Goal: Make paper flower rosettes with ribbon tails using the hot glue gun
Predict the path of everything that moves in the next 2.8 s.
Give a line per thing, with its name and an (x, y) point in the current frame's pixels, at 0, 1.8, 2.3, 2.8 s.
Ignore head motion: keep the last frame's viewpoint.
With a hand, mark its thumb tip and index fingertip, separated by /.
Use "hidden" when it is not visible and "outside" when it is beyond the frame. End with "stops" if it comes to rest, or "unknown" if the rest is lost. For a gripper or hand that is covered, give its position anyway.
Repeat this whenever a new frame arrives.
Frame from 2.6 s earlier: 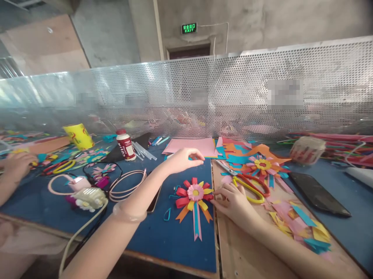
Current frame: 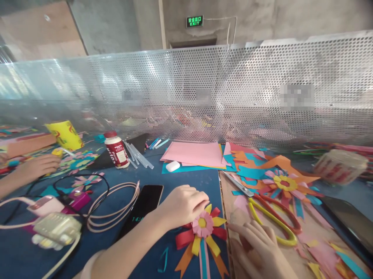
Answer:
yellow hot glue gun: (58, 153) hidden (78, 164) (35, 78)
right hand: (237, 239)/(229, 229) (242, 241)/(253, 260) (246, 238)/(255, 254) outside

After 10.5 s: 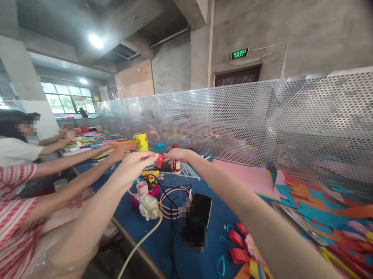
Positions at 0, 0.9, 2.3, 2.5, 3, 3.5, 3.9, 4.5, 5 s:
red paper loop: (160, 160) (251, 203) (305, 272) (302, 269) (293, 270) (297, 269) (309, 264) (296, 249) (291, 247)
pink paper flower with red and yellow petals: (254, 250) (254, 250) (254, 250) (254, 250) (254, 250) (255, 245) (261, 238) (257, 218) (263, 228)
left hand: (162, 158)/(162, 158) (241, 188)/(241, 189) unknown
right hand: (159, 156)/(160, 157) (256, 207)/(252, 201) outside/(308, 273) outside/(307, 272) outside/(300, 276) outside (312, 276)/outside (305, 255)/outside (301, 254)/(319, 276)

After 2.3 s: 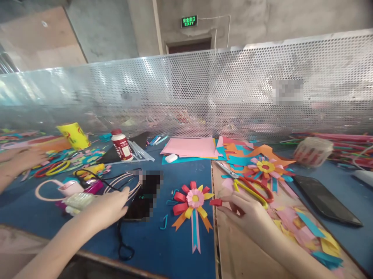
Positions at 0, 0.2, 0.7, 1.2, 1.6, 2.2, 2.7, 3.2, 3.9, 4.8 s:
red paper loop: (216, 202) (215, 201) (212, 204) (213, 203) (217, 196) (209, 191) stops
pink paper flower with red and yellow petals: (195, 198) (195, 198) (195, 198) (195, 199) (197, 192) (193, 179) (196, 185) (199, 187) stops
right hand: (220, 206)/(219, 202) (221, 206)/(218, 202) (218, 208)/(216, 205) (217, 207)/(217, 208) (216, 203)/(219, 207) (212, 192)/(220, 205) (213, 192)/(220, 201) (214, 194)/(220, 202) (212, 196)/(214, 203) (210, 193)/(214, 198)

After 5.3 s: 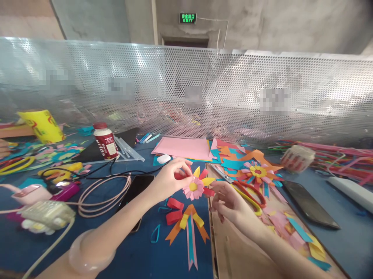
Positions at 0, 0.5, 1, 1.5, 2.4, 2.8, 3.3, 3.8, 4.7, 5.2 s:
red paper loop: (209, 192) (210, 192) (210, 192) (210, 192) (211, 192) (216, 191) (239, 231) (243, 238) (232, 240) (232, 237)
pink paper flower with red and yellow petals: (193, 187) (194, 188) (195, 188) (194, 188) (196, 186) (202, 184) (214, 210) (216, 213) (213, 211) (213, 209)
left hand: (193, 178)/(190, 179) (194, 180)/(191, 181) (193, 180)/(192, 180) (193, 181)/(191, 181) (194, 179)/(193, 178) (197, 186)/(198, 164) (225, 251)/(230, 240) (226, 259)/(229, 255) (200, 225)/(212, 228) (198, 226)/(213, 226)
right hand: (214, 202)/(211, 189) (211, 197)/(211, 189) (211, 197)/(210, 189) (211, 196)/(209, 188) (210, 196)/(210, 188) (212, 201)/(213, 188) (225, 211)/(227, 203) (234, 214)/(229, 210) (232, 214)/(224, 214) (232, 210)/(225, 211)

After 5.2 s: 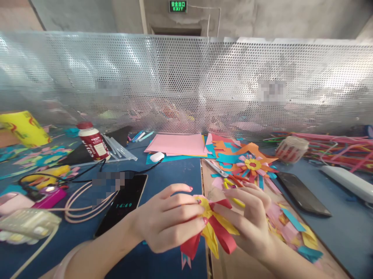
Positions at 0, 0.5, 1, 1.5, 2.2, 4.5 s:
red paper loop: (223, 236) (211, 187) (211, 187) (209, 185) (214, 194) (232, 246)
pink paper flower with red and yellow petals: (203, 208) (195, 185) (194, 186) (193, 185) (198, 191) (205, 216)
left hand: (186, 228)/(203, 227) (194, 183)/(186, 164) (194, 183)/(187, 167) (194, 182)/(185, 165) (197, 188)/(193, 170) (188, 225)/(192, 223)
right hand: (225, 208)/(216, 209) (207, 194)/(208, 189) (210, 189)/(206, 192) (209, 191)/(206, 189) (204, 194)/(202, 192) (223, 219)/(219, 212)

